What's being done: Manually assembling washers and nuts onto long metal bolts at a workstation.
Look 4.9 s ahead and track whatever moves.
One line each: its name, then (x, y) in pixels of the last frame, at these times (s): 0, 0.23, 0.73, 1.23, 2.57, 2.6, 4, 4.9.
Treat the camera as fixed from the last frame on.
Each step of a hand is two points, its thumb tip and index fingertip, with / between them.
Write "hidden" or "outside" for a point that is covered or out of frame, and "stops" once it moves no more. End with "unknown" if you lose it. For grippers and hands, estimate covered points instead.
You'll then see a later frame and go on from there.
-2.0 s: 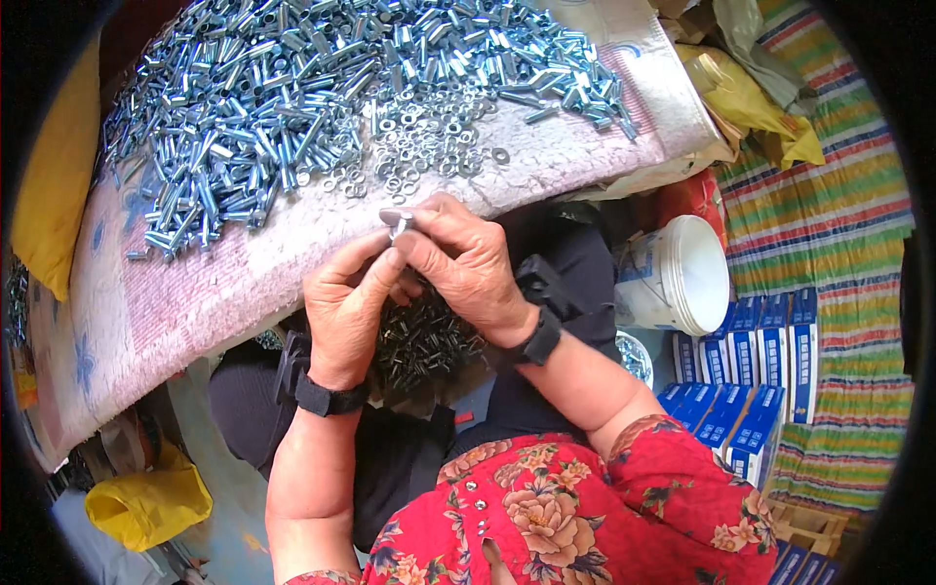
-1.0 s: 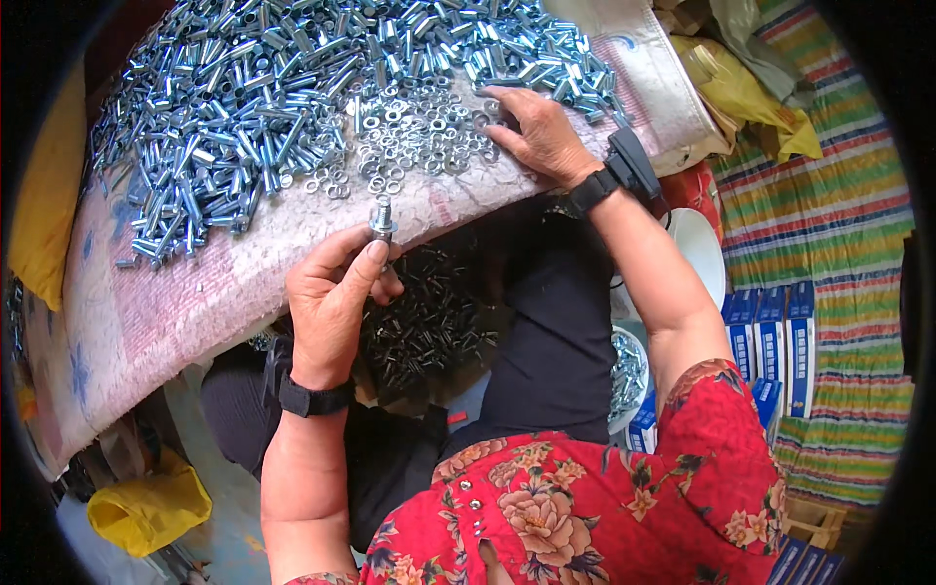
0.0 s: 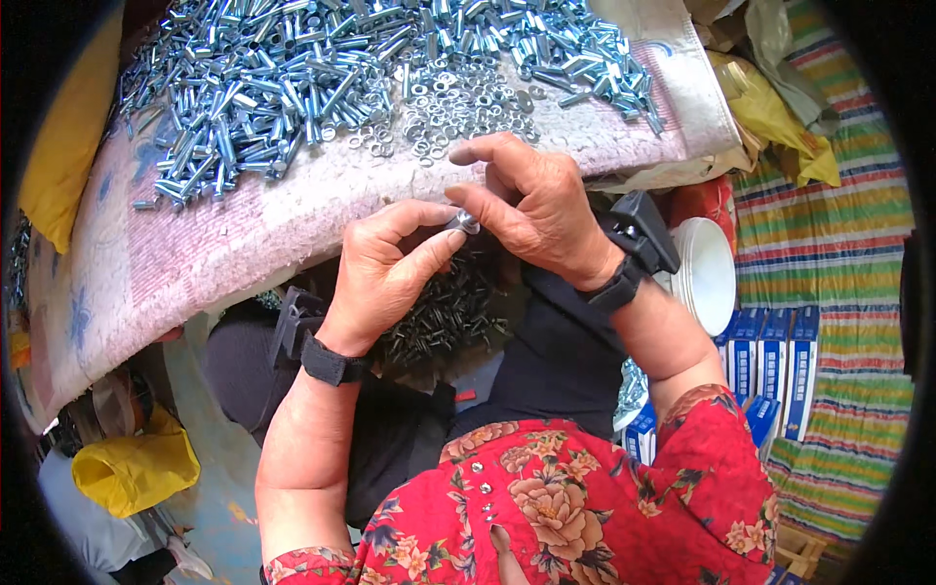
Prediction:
silver bolt with sleeve: (462, 222) (479, 220) (439, 237) hidden hidden hidden hidden hidden
long silver bolt: hidden hidden hidden hidden (391, 203) (394, 201) (385, 200) (425, 208)
left hand: (453, 240)/(456, 220) (455, 239)/(463, 219) (429, 253)/(437, 241) (338, 186)/(323, 166) (393, 217)/(400, 200) (395, 216)/(401, 201) (386, 227)/(393, 201) (424, 237)/(425, 200)
right hand: (459, 200)/(464, 164) (515, 140)/(496, 74) (458, 239)/(449, 214) (514, 247)/(525, 263) (599, 104)/(599, 90) (600, 105)/(602, 91) (433, 138)/(417, 124) (443, 190)/(433, 182)

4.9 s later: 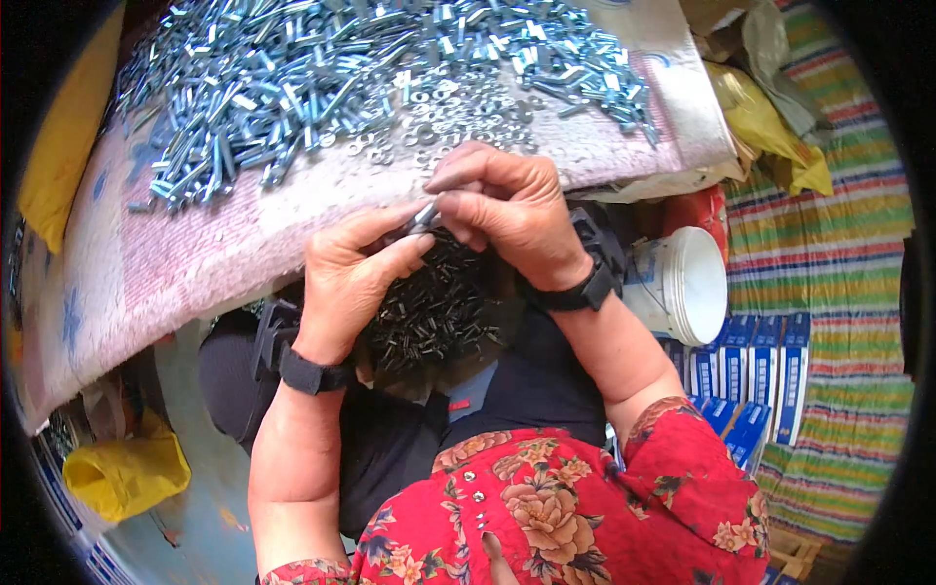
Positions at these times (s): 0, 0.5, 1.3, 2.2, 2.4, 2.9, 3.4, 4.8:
long silver bolt: (424, 218) (451, 227) (440, 204) (440, 195) (448, 197) (443, 206) (492, 247) hidden
left hand: (423, 247)/(424, 210) (449, 249)/(448, 217) (443, 233)/(440, 206) (431, 217)/(438, 201) (438, 216)/(449, 205) (432, 227)/(445, 209) (468, 268)/(475, 242) (140, 219)/(134, 211)
right hand: (445, 201)/(435, 192) (476, 213)/(456, 191) (543, 85)/(530, 65) (544, 108)/(544, 94) (502, 168)/(489, 144) (468, 206)/(461, 186) (556, 92)/(498, 124) (532, 263)/(545, 276)

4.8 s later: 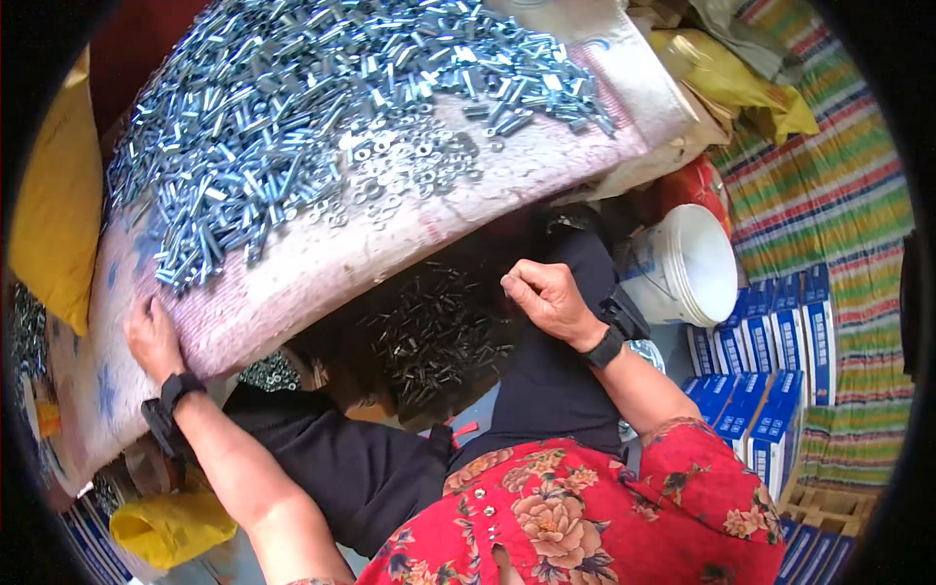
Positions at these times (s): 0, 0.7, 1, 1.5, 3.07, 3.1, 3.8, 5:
long silver bolt: hidden (307, 261) (364, 269) (348, 275) (396, 277) (396, 276) (396, 278) (333, 252)
metal sleeve tube: hidden hidden (423, 190) (367, 234) (396, 283) (396, 282) hidden hidden
flat metal washer: hidden hidden hidden hidden hidden hidden (410, 269) (343, 253)
left hand: (152, 303)/(145, 297) (306, 288)/(307, 257) (364, 285)/(374, 261) (354, 289)/(357, 270) (397, 300)/(399, 270) (396, 299)/(399, 269) (396, 296)/(393, 267) (339, 271)/(351, 255)
right hand: (502, 284)/(519, 293) (529, 99)/(531, 92) (431, 199)/(418, 164) (377, 237)/(371, 212) (492, 143)/(509, 135) (492, 144)/(509, 136) (413, 263)/(393, 255) (388, 133)/(385, 123)

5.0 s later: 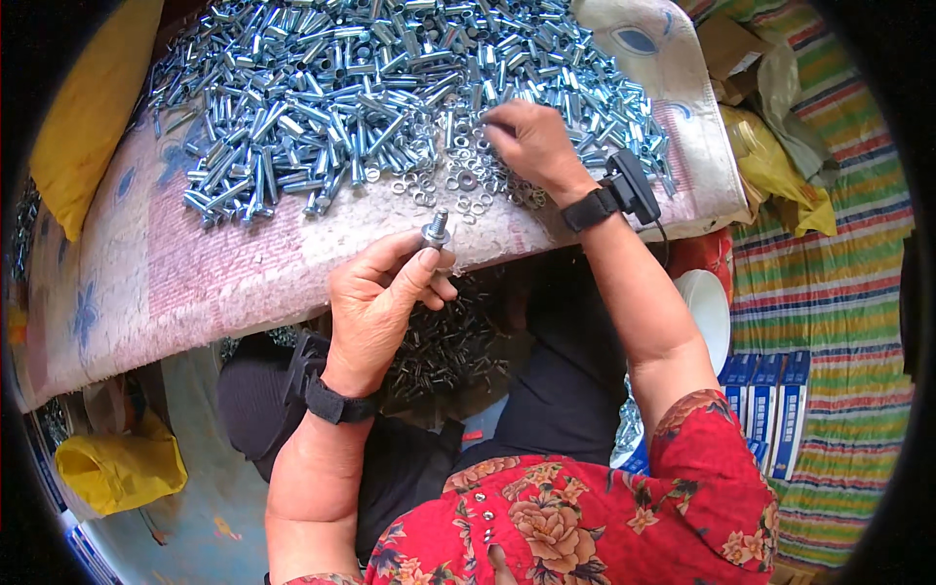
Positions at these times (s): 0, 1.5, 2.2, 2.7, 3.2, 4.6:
long silver bolt: (436, 234) (559, 357) (572, 395) (512, 376) (519, 378) hidden
flat metal washer: (434, 237) (553, 361) (567, 399) (510, 381) hidden hidden
left hand: (428, 255)/(439, 241) (540, 377)/(551, 353) (558, 415)/(562, 397) (501, 397)/(507, 382) (516, 394)/(513, 385) (410, 256)/(405, 243)
right hand: (485, 129)/(483, 119) (655, 202)/(614, 164) (606, 381)/(608, 378) (580, 391)/(592, 351) (524, 368)/(528, 371) (568, 143)/(565, 137)

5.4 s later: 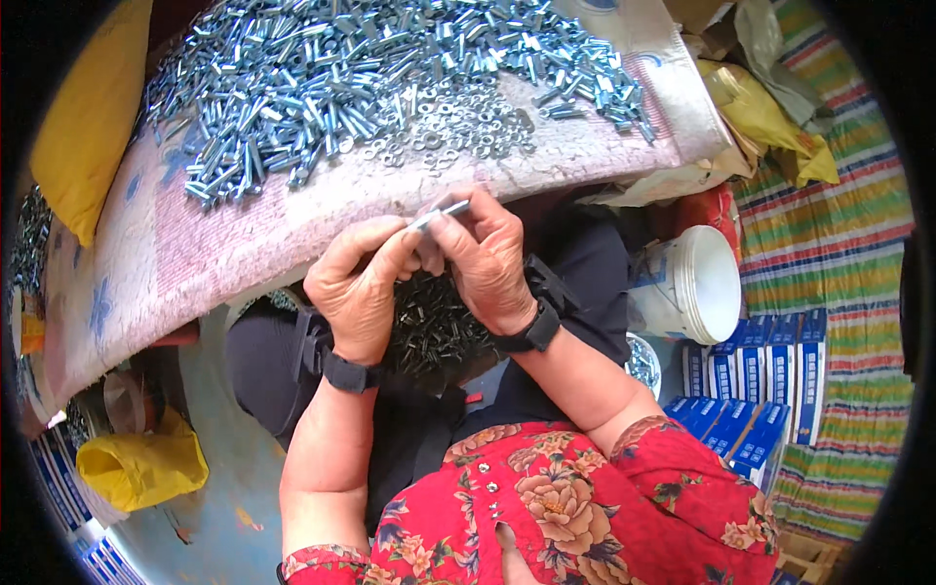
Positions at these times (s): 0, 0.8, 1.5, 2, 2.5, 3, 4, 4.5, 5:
long silver bolt: (436, 216) (423, 218) (426, 216) (430, 216) (458, 228) (440, 220) (426, 196) (448, 219) (461, 241)
left hand: (407, 240)/(399, 226) (418, 240)/(426, 217) (420, 239)/(426, 215) (425, 239)/(430, 214) (451, 246)/(457, 224) (437, 240)/(439, 215) (420, 221)/(430, 209) (444, 238)/(454, 228) (456, 256)/(467, 244)
right hand: (435, 219)/(434, 222) (522, 120)/(528, 108) (538, 135)/(537, 125) (529, 133)/(527, 124) (480, 219)/(469, 204) (447, 217)/(444, 206) (445, 177)/(425, 160) (467, 217)/(454, 194) (464, 238)/(492, 218)

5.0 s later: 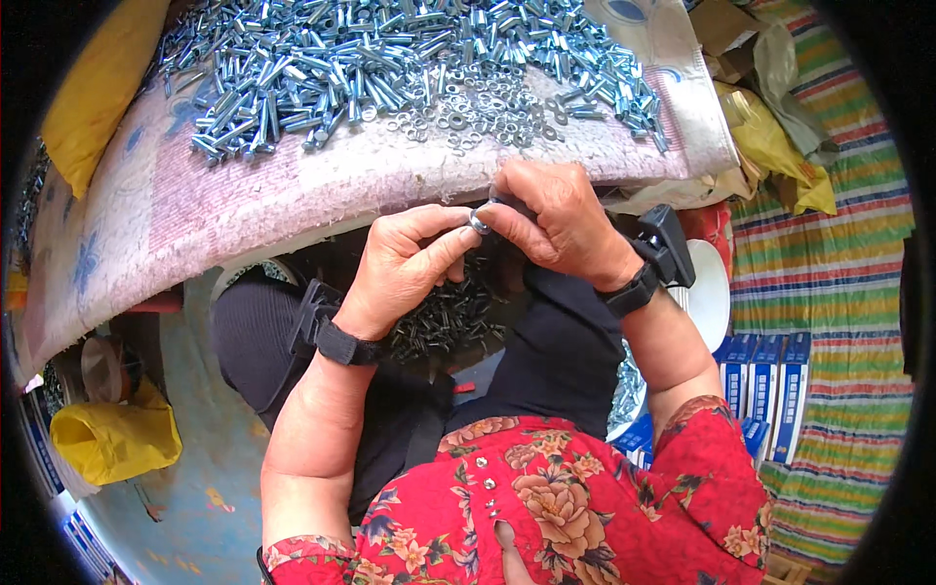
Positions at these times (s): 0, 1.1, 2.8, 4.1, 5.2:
left hand: (471, 237)/(482, 227) (446, 236)/(453, 219) unknown
right hand: (483, 218)/(513, 202) (480, 392)/(397, 285) unknown

